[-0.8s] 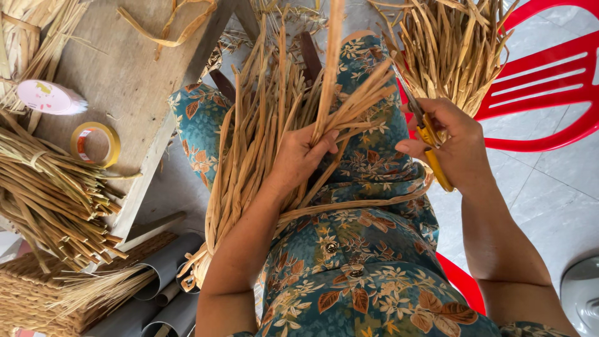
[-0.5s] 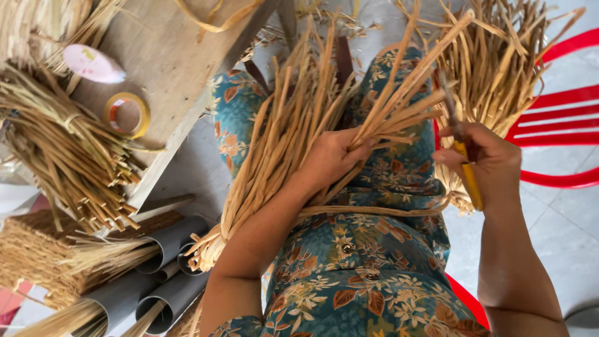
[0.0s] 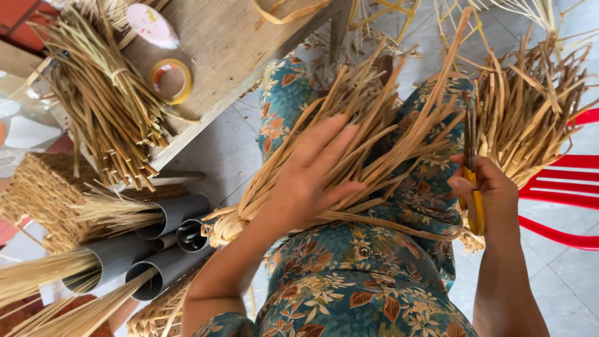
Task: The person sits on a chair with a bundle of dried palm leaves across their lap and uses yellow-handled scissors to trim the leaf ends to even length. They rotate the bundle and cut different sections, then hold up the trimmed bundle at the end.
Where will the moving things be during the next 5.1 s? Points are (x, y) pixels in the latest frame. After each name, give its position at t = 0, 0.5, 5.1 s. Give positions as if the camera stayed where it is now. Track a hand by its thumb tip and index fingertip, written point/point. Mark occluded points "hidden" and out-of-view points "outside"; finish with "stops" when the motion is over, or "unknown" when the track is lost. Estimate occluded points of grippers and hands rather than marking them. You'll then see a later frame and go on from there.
yellow-handled scissors: (471, 173) (501, 174) (349, 23)
bundle of thin brown dried leaves: (328, 145) (322, 154) (533, 134)
left hand: (354, 189)/(343, 130) (280, 212)/(253, 156) outside
right hand: (452, 180)/(458, 160) (475, 176)/(489, 150) (332, 24)/(333, 10)

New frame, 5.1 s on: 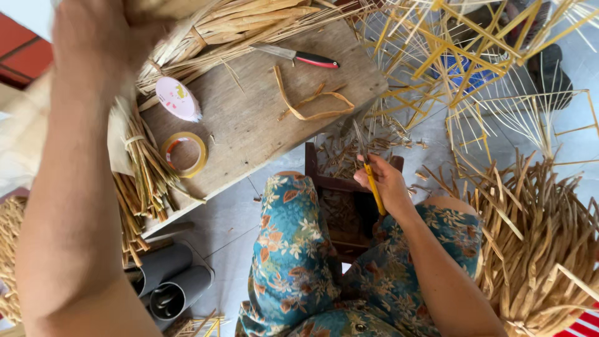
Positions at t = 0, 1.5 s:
yellow-handled scissors: (369, 170) outside
bundle of wide pale dried leaves: (136, 51) (397, 321)
left hand: (177, 47)/(145, 40) outside/(383, 302)
right hand: (353, 171)/(355, 151) outside/(445, 302)

